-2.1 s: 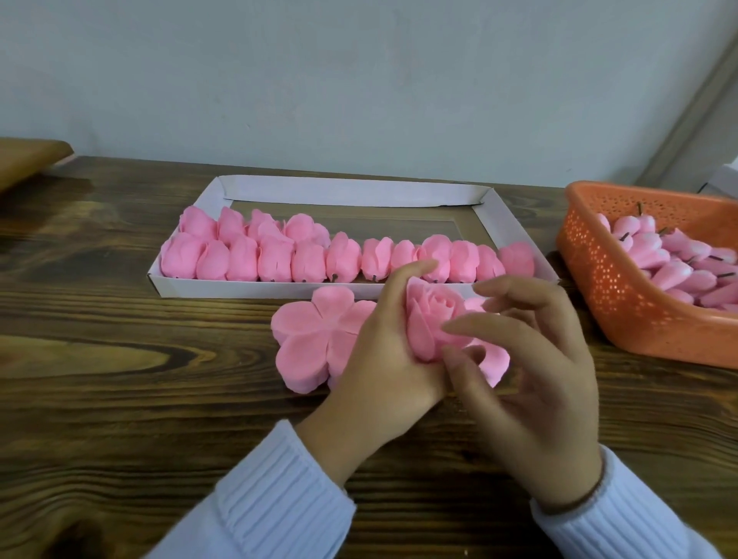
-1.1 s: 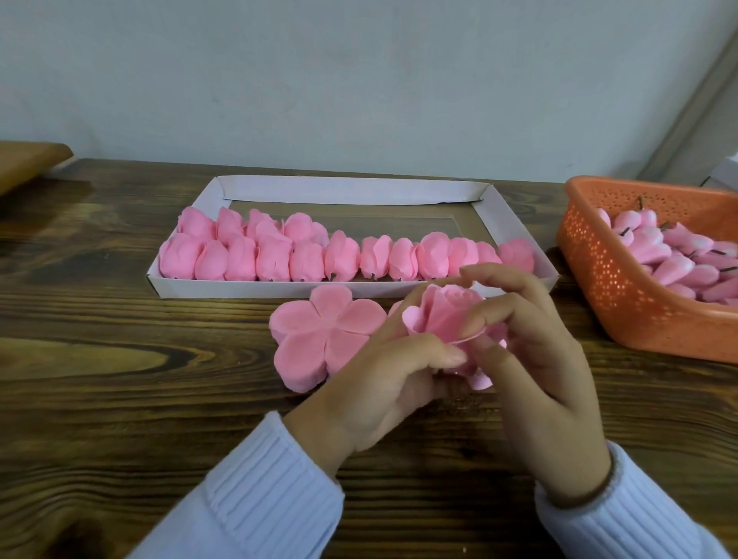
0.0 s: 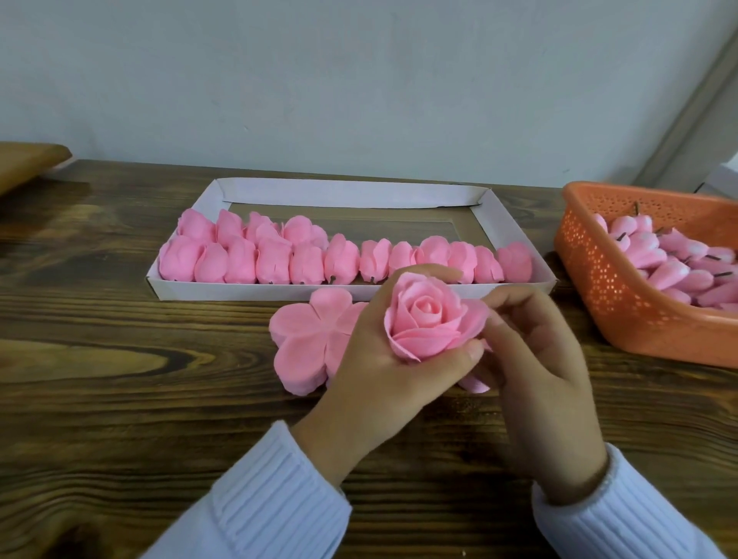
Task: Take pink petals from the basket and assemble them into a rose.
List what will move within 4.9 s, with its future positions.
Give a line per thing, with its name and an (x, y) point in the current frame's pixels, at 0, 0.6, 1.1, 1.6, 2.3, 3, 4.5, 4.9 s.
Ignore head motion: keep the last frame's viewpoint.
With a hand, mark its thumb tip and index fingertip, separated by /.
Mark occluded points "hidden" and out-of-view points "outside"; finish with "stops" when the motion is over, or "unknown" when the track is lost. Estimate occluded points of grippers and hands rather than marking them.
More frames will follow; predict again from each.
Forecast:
pink foam rose: (431, 317) (419, 310) (426, 314) (423, 306) (427, 312) (428, 320) (428, 335) (400, 314)
left hand: (476, 348)/(457, 285) (468, 344)/(442, 279) (468, 351)/(447, 283) (471, 351)/(436, 265) (480, 351)/(447, 270) (490, 350)/(475, 322) (494, 354)/(495, 316) (462, 307)/(456, 305)
right hand: (475, 317)/(475, 317) (455, 331)/(443, 318) (448, 339)/(443, 329) (446, 338)/(438, 333) (448, 345)/(440, 335) (426, 356)/(425, 399) (448, 334)/(394, 302) (455, 324)/(435, 311)

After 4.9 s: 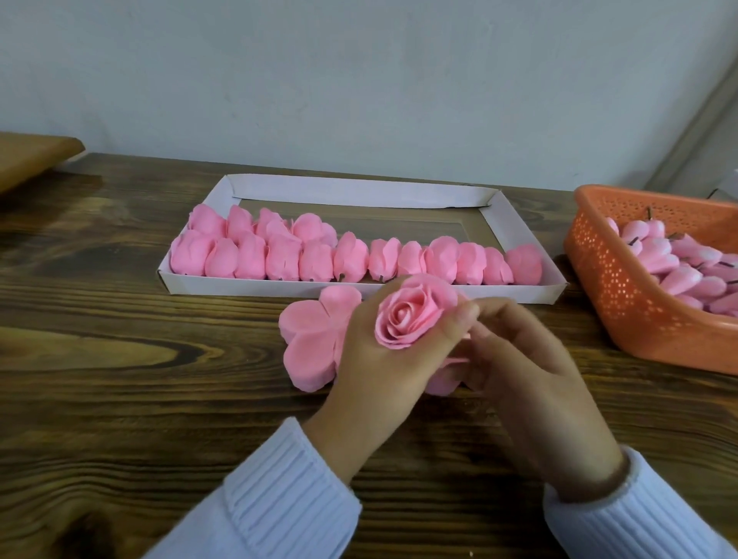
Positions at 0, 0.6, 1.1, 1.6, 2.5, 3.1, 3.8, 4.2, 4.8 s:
pink foam rose: (413, 312) (434, 321) (444, 333) (451, 340) (455, 344) (449, 324) (446, 331) (425, 329) (415, 320)
left hand: (477, 307)/(469, 305) (494, 339)/(478, 320) (507, 354)/(492, 339) (517, 366)/(501, 326) (549, 386)/(530, 335) (508, 350)/(493, 326) (505, 365)/(486, 343) (493, 342)/(491, 322) (472, 310)/(469, 325)
right hand: (467, 324)/(447, 311) (474, 327)/(454, 297) (470, 333)/(466, 321) (475, 321)/(473, 325) (471, 327)/(473, 315) (495, 314)/(497, 317) (506, 314)/(507, 299) (457, 328)/(439, 377) (442, 334)/(436, 385)

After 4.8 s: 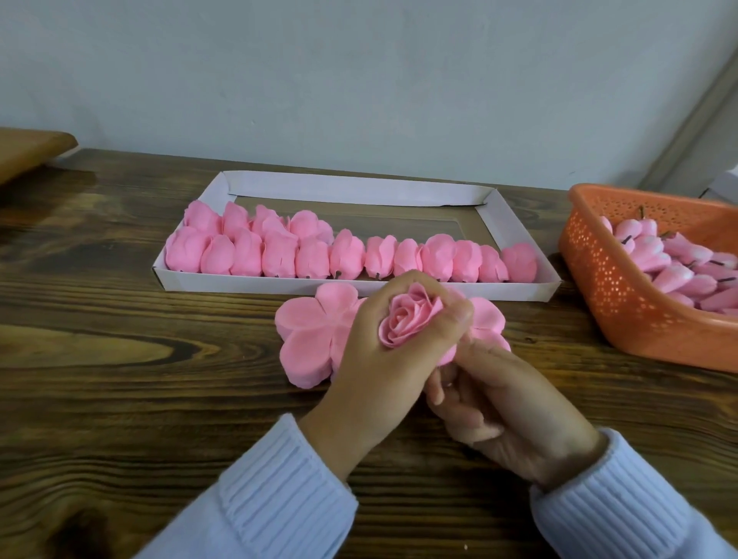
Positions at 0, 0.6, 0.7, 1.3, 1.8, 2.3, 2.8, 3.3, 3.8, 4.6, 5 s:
pink foam rose: (411, 317) (434, 326) (434, 324) (433, 330) (440, 336) (436, 339) (437, 346) (434, 344) (426, 339) (424, 338) (425, 328)
left hand: (467, 307)/(464, 321) (498, 344)/(497, 325) (497, 333)/(499, 321) (498, 336)/(512, 319) (497, 345)/(510, 331) (494, 344)/(509, 332) (507, 354)/(513, 329) (498, 347)/(508, 330) (492, 330)/(504, 337) (498, 339)/(503, 336) (488, 327)/(501, 326)
right hand: (438, 331)/(431, 381) (459, 354)/(402, 317) (468, 337)/(405, 310) (454, 328)/(404, 316) (457, 334)/(405, 312) (455, 335)/(409, 309) (465, 331)/(409, 308) (459, 335)/(404, 314) (446, 337)/(404, 326) (447, 350)/(401, 314) (442, 361)/(404, 316)

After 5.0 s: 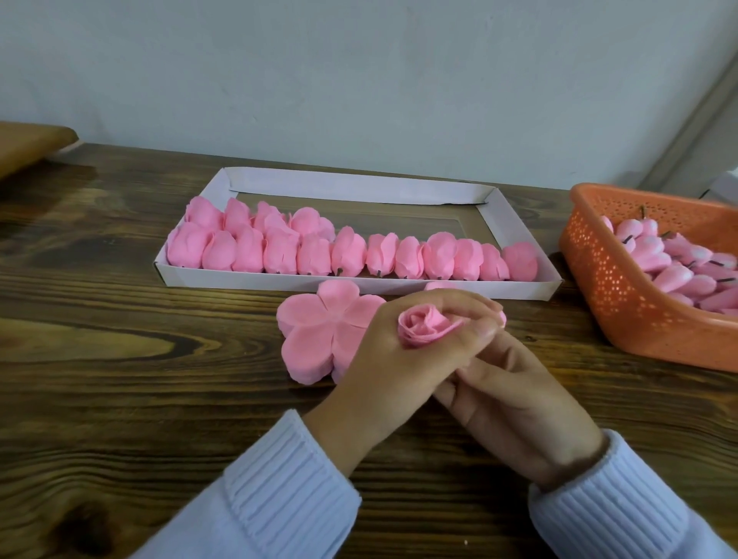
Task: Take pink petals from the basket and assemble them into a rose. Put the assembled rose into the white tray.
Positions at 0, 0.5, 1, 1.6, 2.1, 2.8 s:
pink foam rose: (428, 325) (418, 323) (455, 303) (328, 135) (351, 221) (328, 236)
left hand: (490, 324)/(503, 323) (477, 310)/(497, 335) (479, 303)/(479, 292) (337, 135)/(342, 119) (356, 214)/(361, 216) (343, 220)/(328, 227)
right hand: (445, 357)/(406, 313) (460, 341)/(411, 319) (451, 330)/(471, 303) (468, 327)/(470, 292) (455, 338)/(448, 312) (452, 338)/(446, 315)

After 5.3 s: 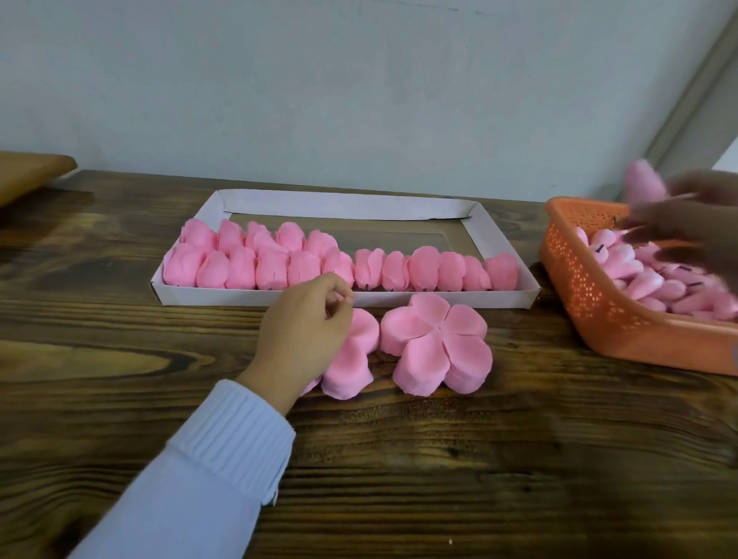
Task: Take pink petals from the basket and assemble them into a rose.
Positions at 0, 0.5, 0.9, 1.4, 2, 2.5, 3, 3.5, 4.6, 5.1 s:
pink foam bud with stem: (643, 188) (501, 287) (497, 291) (497, 292) (507, 292) (493, 300) (468, 313) (488, 303) (409, 319) (440, 341)
pink five-petal foam sheet: (436, 330) (436, 330) (436, 330) (439, 330) (439, 314) (431, 309) (426, 313) (469, 307) (411, 313) (441, 338)
left hand: (345, 296)/(356, 298) (373, 295)/(375, 287) (408, 307)/(410, 303) (410, 309)/(404, 312) (419, 291)/(415, 304) (424, 326)/(437, 306) (411, 312)/(424, 305) (427, 252)/(395, 212) (444, 307)/(440, 281) (482, 362)/(461, 280)
right hand: (643, 180)/(632, 204) (482, 291)/(480, 285) (476, 299)/(470, 293) (476, 300)/(470, 295) (479, 294)/(482, 281) (460, 308)/(470, 289) (448, 318)/(456, 299) (459, 321)/(455, 298) (453, 325)/(443, 311) (443, 335)/(438, 320)

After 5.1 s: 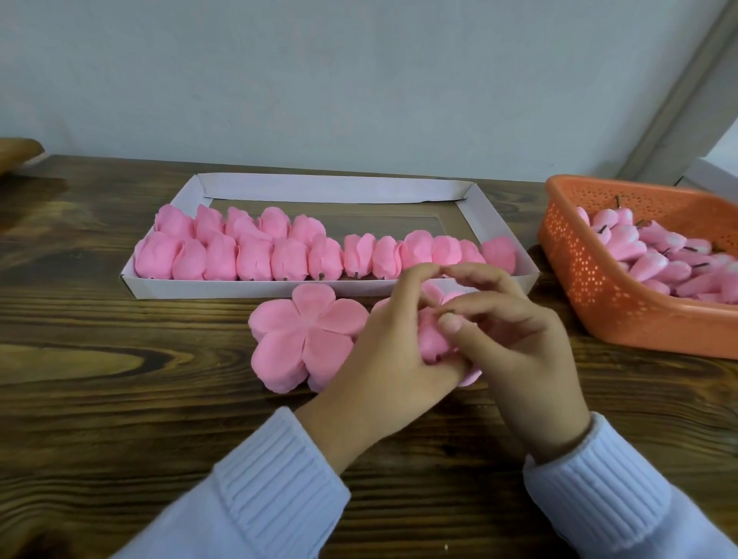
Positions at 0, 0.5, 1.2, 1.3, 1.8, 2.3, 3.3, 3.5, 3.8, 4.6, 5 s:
pink foam bud with stem: (434, 334) (438, 349) (456, 342) (456, 338) (452, 322) (524, 302) (513, 310) (512, 309) (512, 310) (473, 343) (515, 321)
pink five-petal foam sheet: (434, 334) (438, 351) (456, 344) (456, 341) (452, 323) (524, 304) (513, 311) (512, 311) (512, 312) (473, 345) (515, 322)
pink five-petal foam sheet: (308, 326) (308, 326) (308, 326) (308, 326) (308, 326) (308, 326) (322, 329) (322, 329) (333, 326) (415, 337) (447, 306)
left hand: (480, 355)/(456, 266) (476, 359)/(471, 259) (478, 371)/(488, 287) (483, 366)/(489, 288) (479, 328)/(419, 235) (394, 268)/(374, 203) (307, 281)/(310, 285) (303, 281)/(306, 294) (319, 249)/(320, 255) (417, 270)/(419, 259) (436, 309)/(460, 316)
right hand: (437, 328)/(431, 311) (438, 337)/(437, 337) (467, 303)/(473, 314) (469, 302)/(476, 312) (415, 334)/(395, 307) (474, 295)/(495, 306) (462, 309)/(478, 314) (459, 310)/(476, 318) (461, 312)/(476, 318) (420, 354)/(403, 322) (462, 319)/(449, 283)

